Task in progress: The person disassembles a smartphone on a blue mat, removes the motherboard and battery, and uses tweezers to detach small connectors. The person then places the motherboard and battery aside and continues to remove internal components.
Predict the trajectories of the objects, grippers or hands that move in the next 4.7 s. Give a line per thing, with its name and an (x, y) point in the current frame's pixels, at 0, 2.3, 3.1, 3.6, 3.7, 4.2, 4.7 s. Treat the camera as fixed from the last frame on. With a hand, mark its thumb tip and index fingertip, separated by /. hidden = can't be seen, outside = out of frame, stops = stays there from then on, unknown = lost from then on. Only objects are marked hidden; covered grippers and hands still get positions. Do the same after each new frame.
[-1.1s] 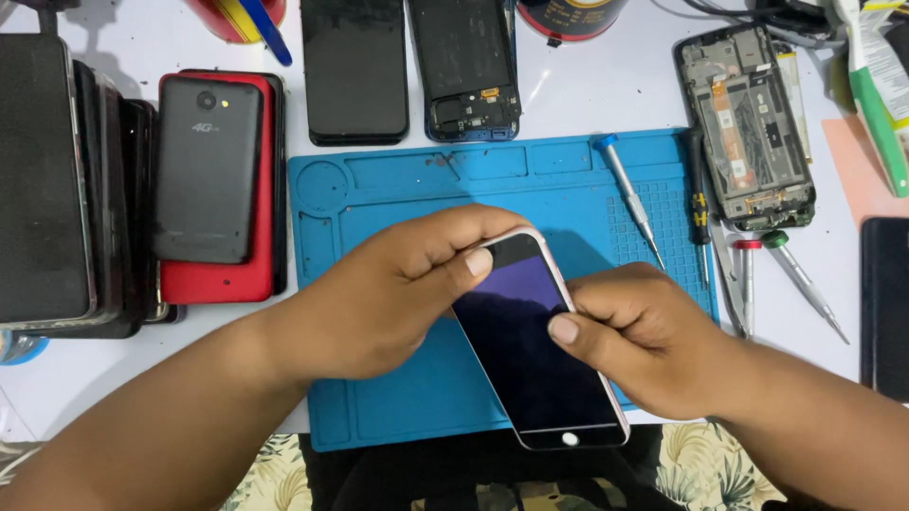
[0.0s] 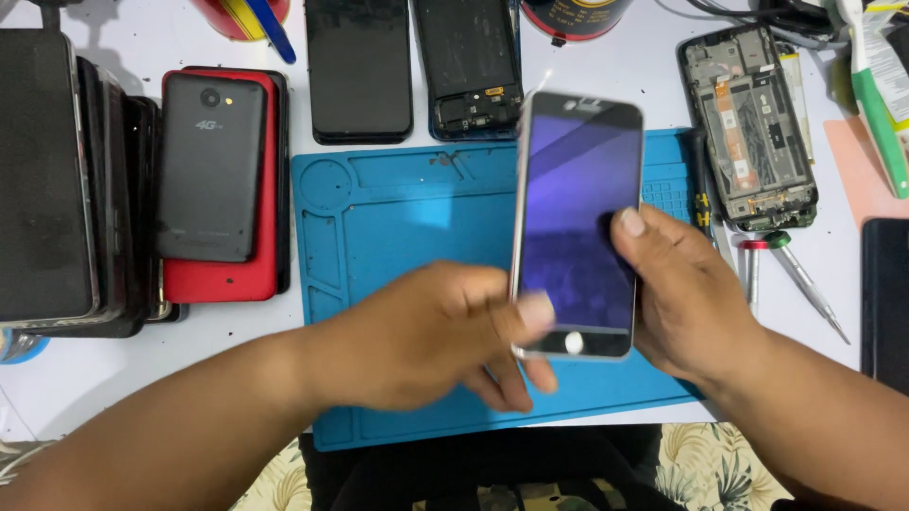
pink-edged iPhone with black screen: (577, 224) hidden hidden hidden hidden hidden outside
phone screen frame with orange flex cable: (747, 121) (747, 121) (747, 121) (745, 119) (742, 118) (769, 119) (539, 270)
left hand: (545, 306)/(535, 351) (506, 275)/(502, 291) (505, 272)/(501, 290) (504, 272)/(494, 294) (504, 273)/(493, 295) (500, 270)/(487, 295) (502, 257)/(491, 165)

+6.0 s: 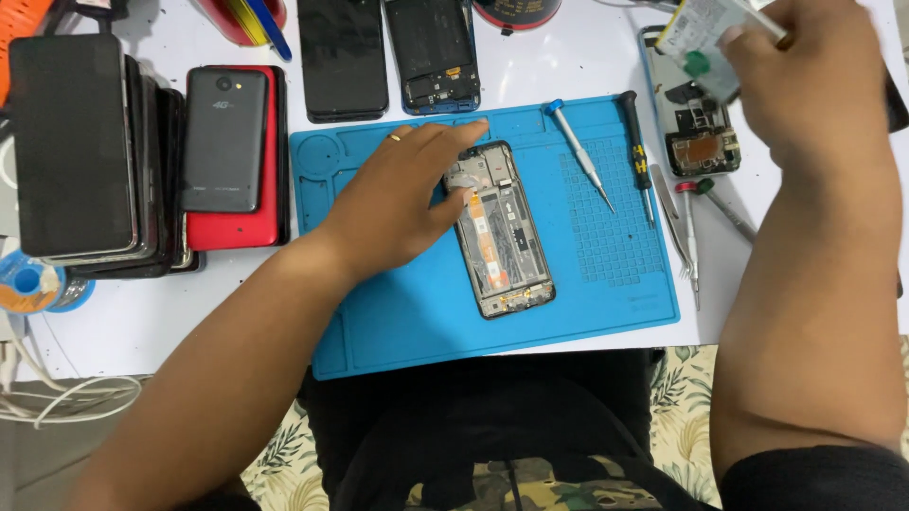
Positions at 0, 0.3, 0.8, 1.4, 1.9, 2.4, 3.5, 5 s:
white battery with yellow edges: (706, 40) (632, 129) (572, 201) (559, 204) stops
silver screwdriver with blue cap: (579, 152) (579, 152) (579, 152) (579, 152) (579, 152) (579, 152) (579, 152) (576, 30)
tiny black camera module: hidden hidden hidden (568, 141) (547, 135) (509, 139) hidden hidden
left hand: (465, 193)/(485, 125) (466, 163)/(466, 116) (475, 126)/(489, 115) (476, 147)/(480, 141) (479, 143)/(474, 139) (516, 169)/(506, 147) (503, 168)/(497, 177) (496, 200)/(503, 192)
right hand: (729, 29)/(739, 43) (643, 114)/(641, 93) (560, 197)/(545, 164) (566, 171)/(529, 133) (549, 141)/(533, 124) (514, 141)/(515, 118) (656, 115)/(716, 45) outside

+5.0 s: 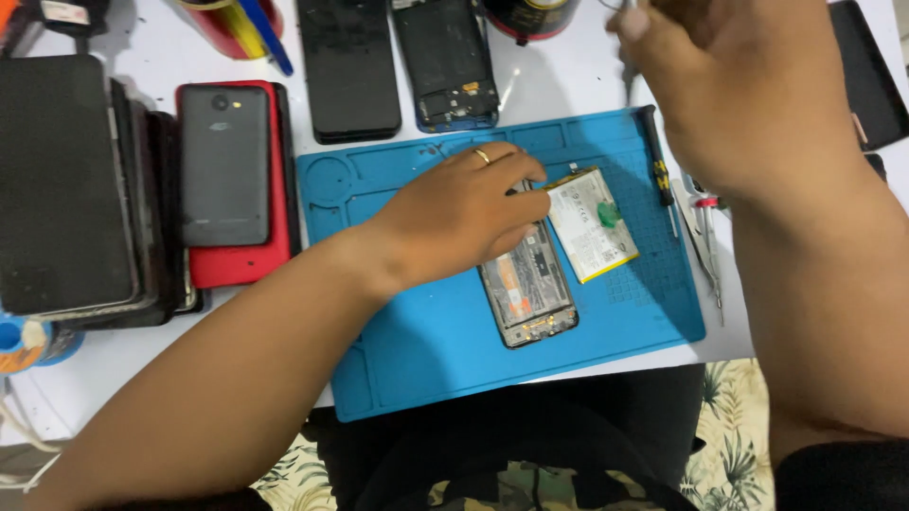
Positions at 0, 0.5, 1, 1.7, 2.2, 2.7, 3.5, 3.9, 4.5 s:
silver screwdriver with green cap: (755, 224) (755, 224) (755, 224) (740, 220) (742, 228) (738, 227) (639, 224) (636, 226) (552, 221)
silver screwdriver with red cap: (710, 255) (710, 255) (710, 255) (709, 240) (758, 224) (768, 225) (668, 207) (660, 211) (665, 250)
curved metal tweezers: (695, 238) (695, 238) (695, 238) (692, 221) (733, 201) (745, 192) (650, 182) (629, 192) (650, 202)
left hand: (523, 223)/(533, 216) (512, 214)/(519, 209) (527, 227)/(533, 218) (526, 228)/(536, 217) (528, 226)/(538, 217) (528, 229)/(540, 216) (528, 231)/(541, 218) (526, 229)/(531, 208) (516, 199)/(521, 212)

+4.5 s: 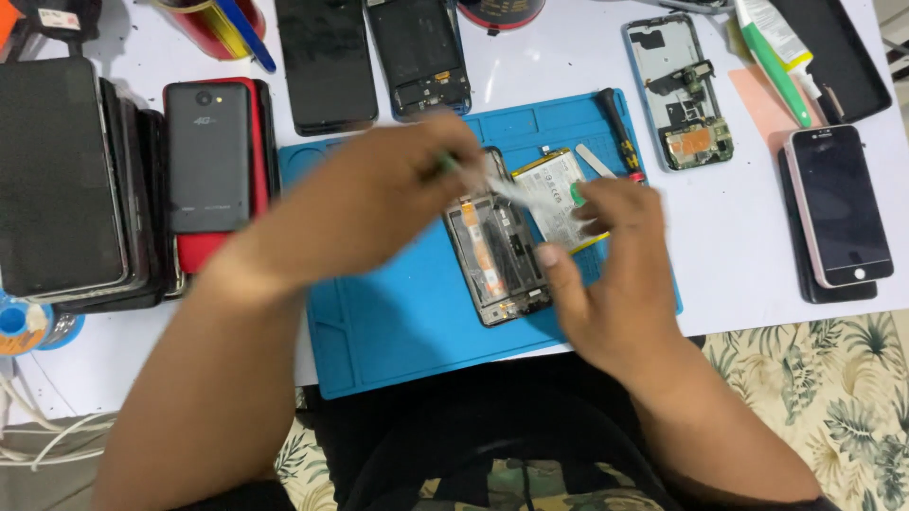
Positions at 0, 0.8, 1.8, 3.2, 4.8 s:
green and white toothbrush: (770, 60) (770, 57) (786, 31) hidden hidden
left hand: (477, 173)/(486, 188) outside/(222, 53) (306, 21)/(292, 34) (28, 88)/(45, 108) (172, 132)/(166, 164)
right hand: (548, 249)/(582, 188) (792, 97)/(809, 108) (776, 65)/(779, 74) (696, 232)/(712, 197) (686, 221)/(704, 207)

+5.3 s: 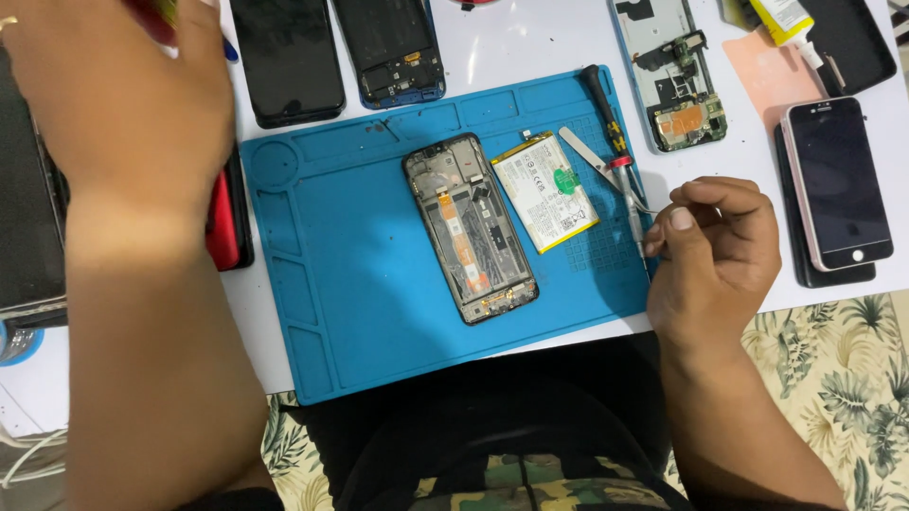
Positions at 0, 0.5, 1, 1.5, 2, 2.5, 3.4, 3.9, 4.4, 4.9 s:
phone screen frame with orange flex cable: (470, 227) (470, 227) (475, 233) (490, 257) stops
motherboard with copper foil: (689, 122) (689, 122) (683, 125) (693, 114) (462, 164) (463, 152) (489, 108) (496, 94) (515, 124) (501, 111)
left hand: (85, 7)/(74, 83) (333, 61)/(293, 113) (449, 251)/(412, 167) (484, 233)/(460, 158) (464, 136)/(470, 162) (476, 151)/(467, 161) (414, 173)/(412, 172) (437, 187)/(453, 176) (443, 187)/(454, 183) (449, 145)/(452, 159)
right hand: (679, 209)/(693, 198) (713, 138)/(746, 100) (662, 137)/(715, 101) (676, 120)/(724, 78) (486, 143)/(476, 134) (501, 168)/(483, 137) (522, 113)/(520, 78) (533, 93)/(534, 59) (537, 125)/(538, 81) (489, 148)/(481, 123)

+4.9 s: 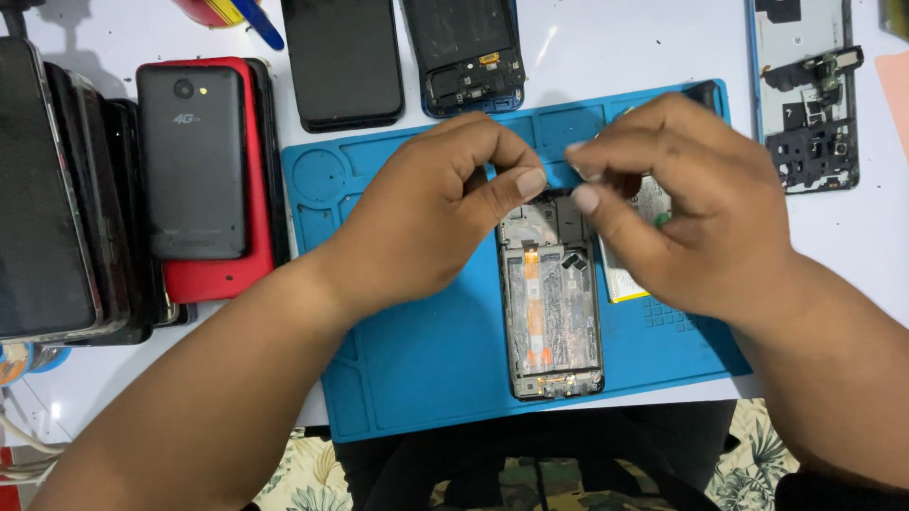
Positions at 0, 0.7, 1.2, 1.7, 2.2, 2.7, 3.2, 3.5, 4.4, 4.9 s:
motherboard with copper foil: (611, 145) (603, 133) (603, 133) (603, 133) (610, 151) (617, 147) (634, 143) (611, 148) stops
tiny component with gold connector: hidden hidden hidden hidden hidden hidden hidden hidden (558, 194) (614, 122)
left hand: (537, 179)/(536, 192) (543, 183)/(539, 195) (506, 198)/(504, 213) (509, 200)/(509, 207) (476, 180)/(476, 164) (465, 147)/(477, 122) (472, 189)/(469, 187) (467, 181)/(469, 189) (534, 203)/(528, 162) (518, 372)/(588, 266)
right hand: (582, 182)/(579, 152) (552, 199)/(558, 183) (538, 207)/(534, 194) (547, 213)/(533, 212) (623, 149)/(634, 99) (596, 164)/(628, 84) (660, 104)/(649, 74) (639, 111)/(644, 80) (569, 206)/(572, 177) (616, 118)/(627, 135)

